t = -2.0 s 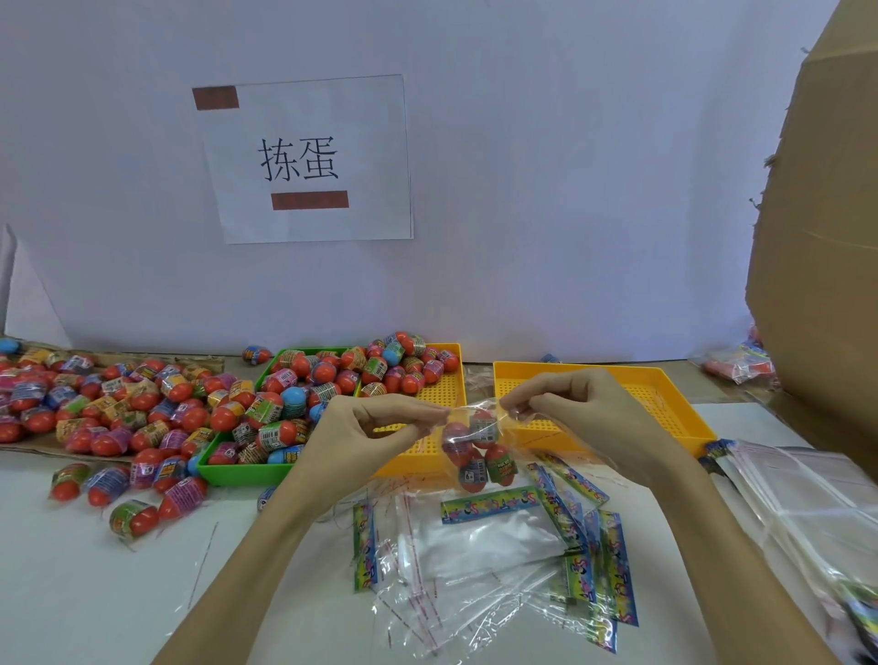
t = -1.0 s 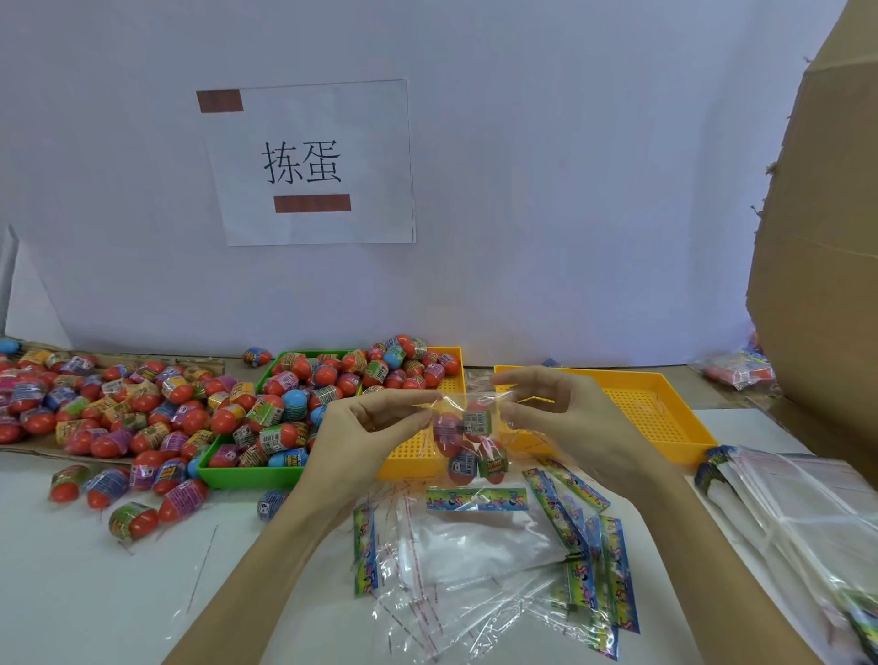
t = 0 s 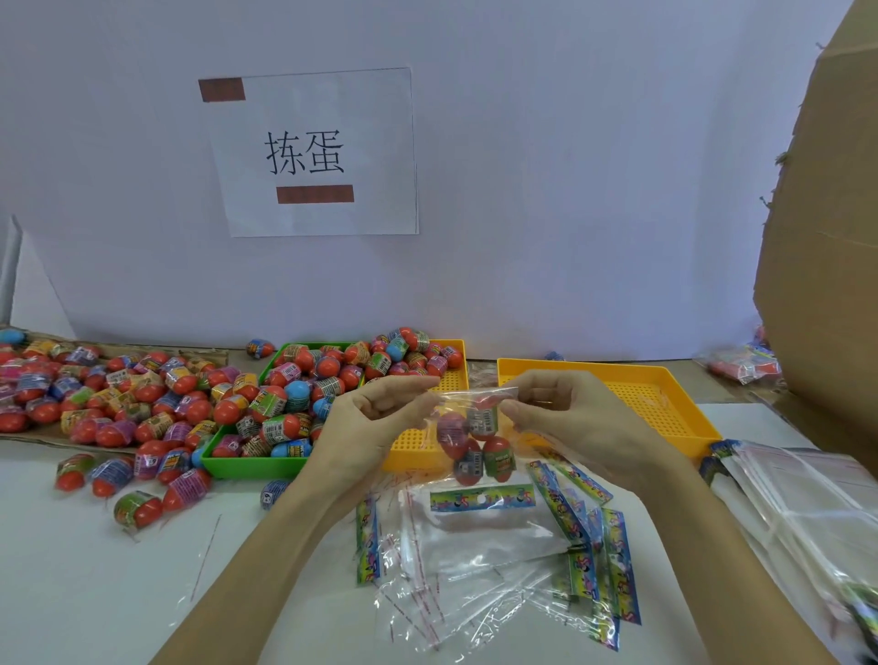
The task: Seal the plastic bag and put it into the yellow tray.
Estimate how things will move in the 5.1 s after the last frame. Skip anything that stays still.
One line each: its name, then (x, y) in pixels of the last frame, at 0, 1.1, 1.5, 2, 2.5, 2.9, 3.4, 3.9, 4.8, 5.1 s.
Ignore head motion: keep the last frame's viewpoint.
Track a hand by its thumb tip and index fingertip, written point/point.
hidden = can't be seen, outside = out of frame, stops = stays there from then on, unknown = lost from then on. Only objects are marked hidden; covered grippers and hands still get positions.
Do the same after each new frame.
clear bag of toy eggs with colorful header: (476, 447) (471, 379) (476, 372) (460, 381) (450, 423) (425, 397) (453, 363) (465, 369) (707, 370) (707, 370)
clear plastic bag with colorful header: (494, 532) (494, 532) (494, 532) (494, 532) (494, 532) (494, 532) (494, 532) (494, 532) (494, 532) (508, 506)
left hand: (440, 392)/(437, 379) (432, 392)/(439, 377) (452, 394)/(436, 365) (431, 378)/(424, 370) (417, 372)/(429, 386) (384, 353)/(395, 384) (433, 406)/(392, 345) (437, 413)/(413, 355) (511, 520)/(520, 475) (505, 517)/(514, 506)
right hand: (501, 401)/(493, 401) (529, 344)/(482, 411) (497, 386)/(480, 388) (493, 387)/(480, 397) (494, 377)/(469, 397) (481, 400)/(471, 426) (513, 371)/(504, 398) (505, 370)/(486, 388) (627, 364)/(636, 360) (568, 359)/(546, 383)

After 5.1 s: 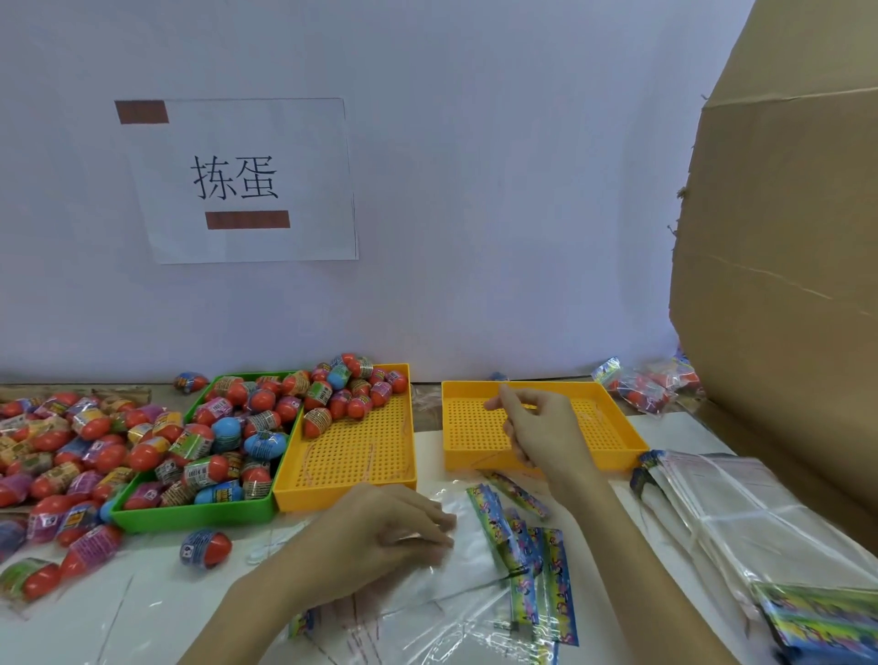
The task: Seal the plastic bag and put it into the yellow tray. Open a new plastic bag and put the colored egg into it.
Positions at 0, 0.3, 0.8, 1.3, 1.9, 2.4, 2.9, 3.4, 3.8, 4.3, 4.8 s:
clear plastic bag with colorful header: (446, 539) (413, 441) (432, 415) (396, 437) (400, 419) (387, 439) (400, 437) (410, 466) (393, 506) (379, 522) (383, 523)
left hand: (447, 548)/(455, 536) (389, 438)/(402, 445) (375, 417)/(394, 418) (368, 422)/(373, 421) (369, 409)/(344, 376) (379, 422)/(380, 405) (387, 419)/(356, 385) (373, 424)/(377, 421) (392, 451)/(393, 446) (403, 456)/(399, 444) (412, 462)/(405, 429)
right hand: (506, 382)/(486, 407) (465, 378)/(444, 425) (464, 393)/(464, 412) (404, 422)/(401, 388) (431, 402)/(418, 413) (366, 438)/(372, 418) (435, 412)/(430, 440) (440, 421)/(452, 446) (421, 409)/(462, 394) (399, 449)/(399, 441) (410, 432)/(411, 438)

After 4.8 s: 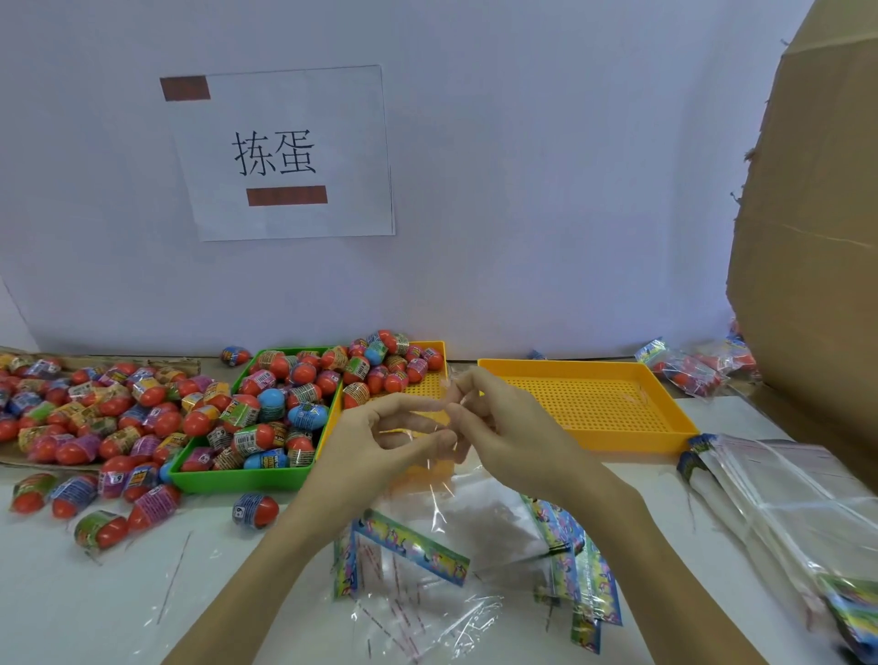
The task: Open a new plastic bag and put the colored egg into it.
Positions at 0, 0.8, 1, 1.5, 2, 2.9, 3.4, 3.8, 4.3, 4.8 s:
clear plastic bag with colorful header: (423, 494) (420, 474) (406, 418) (344, 374) (351, 376) (409, 445) (411, 438) (423, 448) (423, 457) (422, 456)
red egg with purple wrapper: (416, 370) (416, 370) (416, 370) (411, 369) (407, 368) (445, 368) (447, 370) (445, 379) (424, 403) (404, 425)
left hand: (453, 435)/(445, 402) (463, 465)/(461, 436) (426, 419)/(412, 400) (344, 371)/(342, 369) (357, 376)/(355, 371) (432, 417)/(433, 413) (432, 409)/(430, 399) (455, 419)/(454, 389) (444, 415)/(447, 396) (435, 415)/(436, 399)
right hand: (450, 406)/(451, 412) (444, 394)/(447, 399) (480, 358)/(471, 360) (416, 398)/(378, 363) (399, 368)/(418, 353) (450, 384)/(445, 349) (454, 385)/(443, 354) (443, 385)/(453, 368) (438, 396)/(435, 390) (433, 401)/(433, 409)

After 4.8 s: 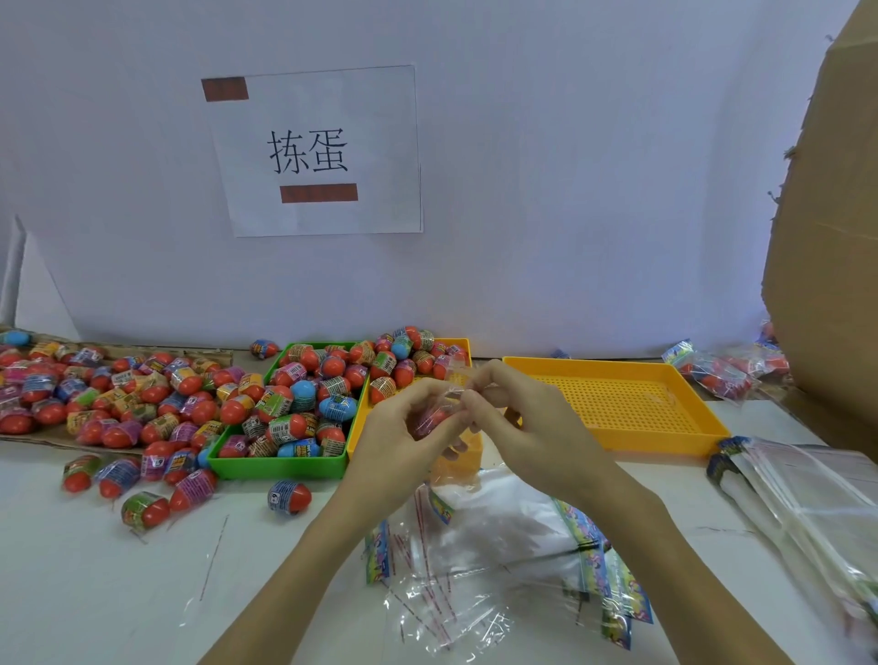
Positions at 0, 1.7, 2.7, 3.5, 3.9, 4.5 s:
clear plastic bag with colorful header: (453, 450) (372, 394) (450, 446) (450, 452) (452, 439) (453, 443)
red egg with purple wrapper: (436, 418) (357, 411) hidden hidden hidden (439, 448)
red egg with yellow wrapper: (381, 389) hidden (474, 366) (462, 407) (459, 417) (461, 428)
left hand: (466, 410)/(467, 394) (353, 347)/(372, 358) (449, 390)/(462, 376) (452, 392)/(468, 376) (445, 391)/(466, 374) (449, 384)/(470, 366)
right hand: (465, 396)/(465, 404) (394, 401)/(394, 367) (477, 371)/(474, 339) (462, 392)/(470, 383) (454, 416)/(452, 410) (463, 397)/(464, 398)

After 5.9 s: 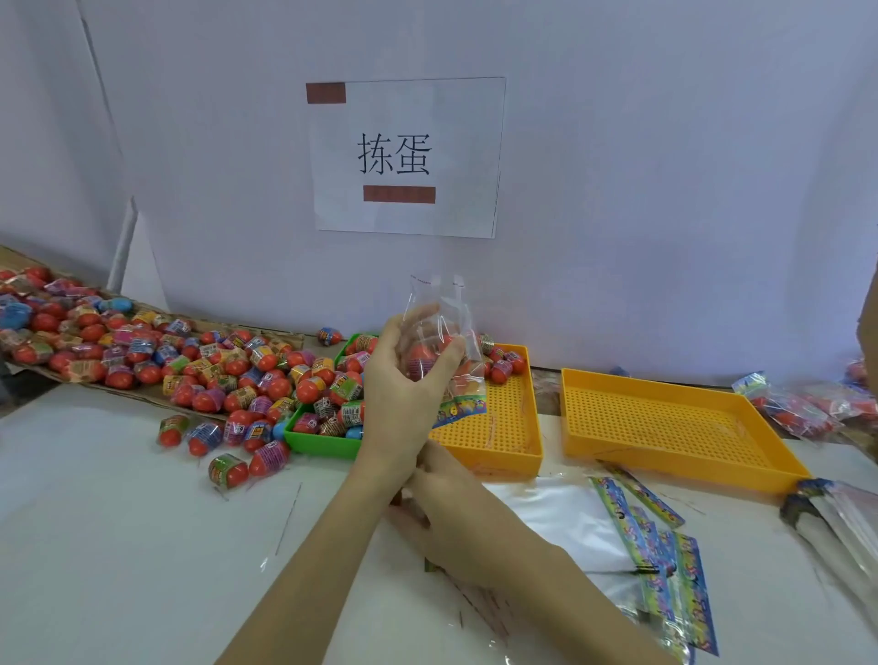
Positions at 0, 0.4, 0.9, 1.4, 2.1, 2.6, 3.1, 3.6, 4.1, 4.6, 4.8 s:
clear plastic bag with colorful header: (442, 352) (445, 357) (509, 426) (503, 414) (518, 442) (523, 446) (526, 442) (523, 440) (521, 436) (479, 419) (449, 402)
red egg with purple wrapper: (418, 359) (419, 367) (489, 423) (485, 416) (498, 436) (508, 450) (510, 452) (508, 454) (508, 453) (465, 434) (436, 416)
red egg with yellow wrapper: (449, 351) (452, 359) (519, 414) (509, 408) (524, 427) (536, 442) (538, 437) (533, 438) (539, 435) (491, 415) (459, 400)
red egg with blue wrapper: hidden (520, 393) (553, 350) (574, 348) (539, 371) (541, 372) (526, 389) (505, 396) (487, 401) (470, 406) (443, 383)
left hand: (459, 340)/(436, 307) (460, 340)/(436, 313) (539, 424)/(522, 365) (529, 415)/(516, 372) (553, 427)/(531, 371) (540, 412)/(528, 370) (537, 401)/(523, 368) (524, 400)/(523, 373) (526, 399)/(521, 373) (456, 372)/(452, 362) (423, 359)/(415, 349)
right hand: (391, 497)/(382, 471) (502, 406)/(517, 378) (541, 369)/(560, 334) (551, 365)/(579, 334) (526, 389)/(544, 354) (550, 386)/(536, 359) (534, 383)/(529, 376) (520, 393)/(508, 394) (539, 378)/(531, 379) (548, 388)/(529, 380) (500, 416)/(467, 387)

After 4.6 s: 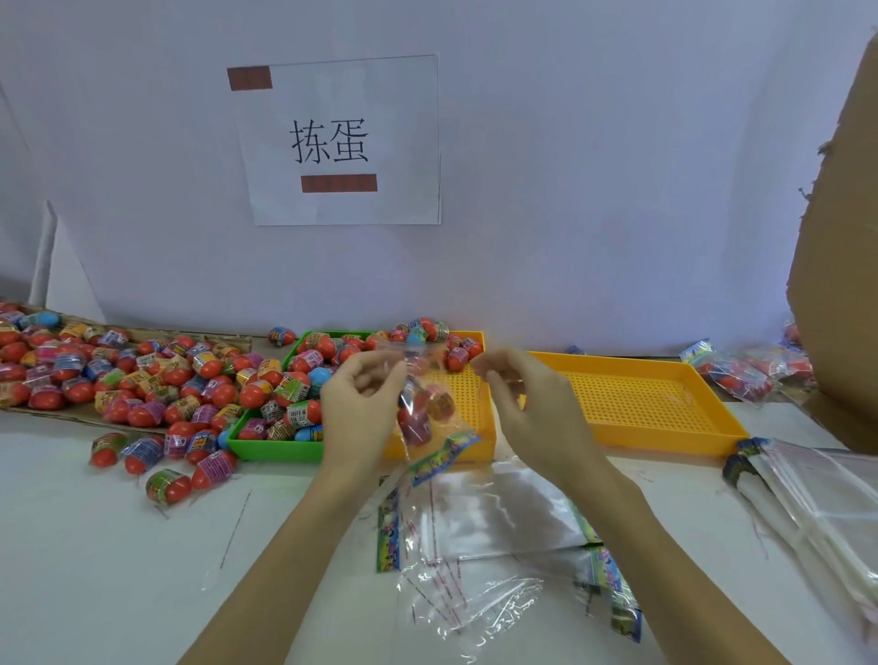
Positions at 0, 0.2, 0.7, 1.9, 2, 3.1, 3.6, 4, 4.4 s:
clear plastic bag with colorful header: (428, 410) (397, 395) (407, 398) (466, 425) (467, 425) (460, 424) (466, 430) (477, 406) (477, 397)
red egg with purple wrapper: (414, 426) (385, 410) (392, 416) (450, 450) (450, 451) (442, 445) (449, 451) (457, 421) (455, 408)
red egg with yellow wrapper: (440, 404) (407, 392) (418, 395) (483, 420) (483, 420) (478, 432) (481, 441) (491, 419) (492, 408)
red egg with blue wrapper: (414, 398) (387, 377) (401, 380) hidden hidden (456, 411) (459, 413) (473, 384) (474, 373)
red egg with green wrapper: hidden hidden (449, 364) (489, 378) (486, 383) (492, 400) (489, 418) (495, 398) (497, 382)
left hand: (403, 364)/(397, 354) (367, 353)/(358, 344) (385, 353)/(379, 337) (476, 393)/(485, 367) (477, 395)/(484, 366) (452, 377)/(470, 366) (454, 370)/(476, 367) (510, 440)/(489, 369) (497, 410)/(502, 383)
right hand: (495, 372)/(475, 366) (453, 405)/(419, 378) (442, 375)/(445, 346) (490, 389)/(496, 361) (491, 392)/(490, 371) (476, 397)/(482, 384) (483, 400)/(483, 398) (505, 374)/(517, 377) (506, 373)/(501, 361)

